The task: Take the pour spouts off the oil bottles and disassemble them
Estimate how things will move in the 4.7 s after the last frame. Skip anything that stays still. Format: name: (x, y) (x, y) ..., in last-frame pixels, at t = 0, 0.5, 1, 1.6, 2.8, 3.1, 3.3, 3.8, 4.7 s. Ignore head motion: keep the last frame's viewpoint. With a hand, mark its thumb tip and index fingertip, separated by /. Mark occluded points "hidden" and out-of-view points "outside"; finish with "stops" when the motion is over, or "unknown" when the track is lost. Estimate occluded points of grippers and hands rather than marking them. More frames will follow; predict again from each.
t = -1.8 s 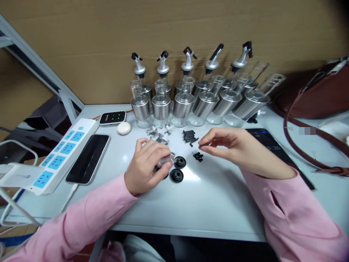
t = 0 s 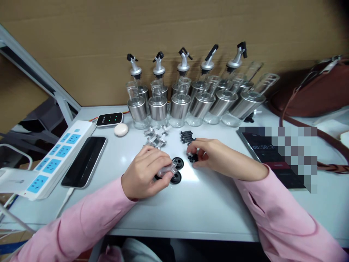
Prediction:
silver pour spout body: (167, 169) (168, 169) (169, 169) (169, 170) (173, 157) (173, 161) (169, 163) (170, 157) (170, 162)
left hand: (171, 169)/(173, 167) (172, 169)/(174, 167) (172, 169)/(174, 167) (173, 170)/(174, 168) (171, 161)/(172, 157) (169, 165)/(162, 157) (166, 165)/(161, 158) (166, 147)/(158, 161) (165, 161)/(156, 165)
right hand: (194, 163)/(189, 156) (194, 159)/(191, 161) (203, 161)/(192, 158) (197, 164)/(189, 160) (175, 161)/(179, 155) (174, 161)/(184, 158) (173, 160)/(182, 160) (174, 162)/(185, 164) (177, 159)/(189, 163)

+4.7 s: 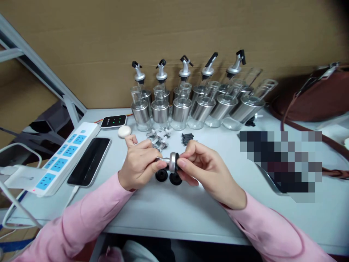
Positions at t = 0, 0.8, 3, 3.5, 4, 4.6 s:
silver pour spout body: (171, 162) (143, 137) hidden hidden hidden hidden
black rubber stopper: (178, 163) (184, 146) (171, 173) stops
left hand: (166, 161)/(158, 165) (143, 131)/(143, 139) unknown
right hand: (177, 159)/(189, 164) (185, 154)/(184, 152) outside unknown

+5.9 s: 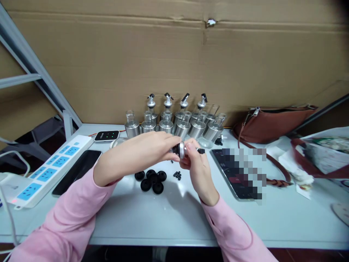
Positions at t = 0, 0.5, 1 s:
glass oil bottle with steel sleeve: (131, 148) (132, 164) (118, 148)
silver pour spout with black stopper: (182, 150) (165, 169) (225, 155)
black spout lever: (201, 151) (182, 176) hidden
left hand: (184, 160)/(179, 154) (157, 173)/(156, 175) (140, 139)/(145, 139)
right hand: (186, 142)/(184, 155) (170, 167)/(166, 171) (229, 150)/(217, 153)

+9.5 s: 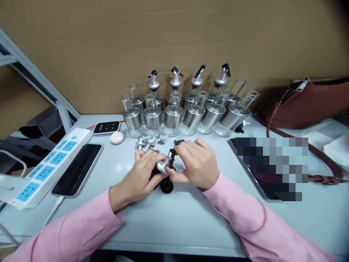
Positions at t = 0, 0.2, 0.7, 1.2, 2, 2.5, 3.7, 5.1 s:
silver pour spout with black stopper: (163, 166) (166, 170) (168, 176) (163, 169) (162, 168) (163, 169) stops
black spout lever: (172, 158) (176, 160) (188, 151) (195, 148) (184, 154) (185, 153) hidden (178, 152)
small black spout plug: hidden hidden (178, 162) (170, 154) stops
left hand: (163, 169)/(168, 162) (169, 176)/(169, 168) (166, 181)/(168, 173) (162, 174)/(165, 163) (160, 174)/(164, 163) (159, 173)/(165, 163) (162, 174)/(167, 166) (164, 174)/(167, 165)
right hand: (165, 167)/(177, 159) (168, 168)/(178, 160) (190, 147)/(186, 160) (195, 141)/(194, 147) (189, 151)/(184, 152) (191, 154)/(186, 153) (183, 151)/(177, 151) (180, 160)/(174, 147)

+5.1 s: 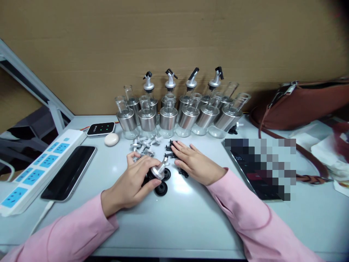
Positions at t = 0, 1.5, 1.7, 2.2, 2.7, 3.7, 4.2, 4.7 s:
silver pour spout with black stopper: (159, 171) (158, 171) (158, 171) (159, 170) (159, 181) (156, 166) (160, 181) (163, 184)
small black spout plug: (166, 156) (166, 157) (166, 157) (166, 157) (166, 168) (178, 165) hidden hidden
left hand: (158, 177)/(161, 167) (158, 177)/(161, 168) (158, 177)/(160, 168) (156, 176)/(161, 168) (160, 187)/(158, 178) (153, 169)/(156, 161) (161, 183)/(162, 173) (160, 196)/(153, 183)
right hand: (175, 161)/(169, 148) (176, 163)/(170, 151) (177, 160)/(171, 150) (176, 155)/(169, 147) (167, 167)/(163, 170) (181, 157)/(179, 157) (159, 189)/(164, 178) (166, 184)/(173, 176)

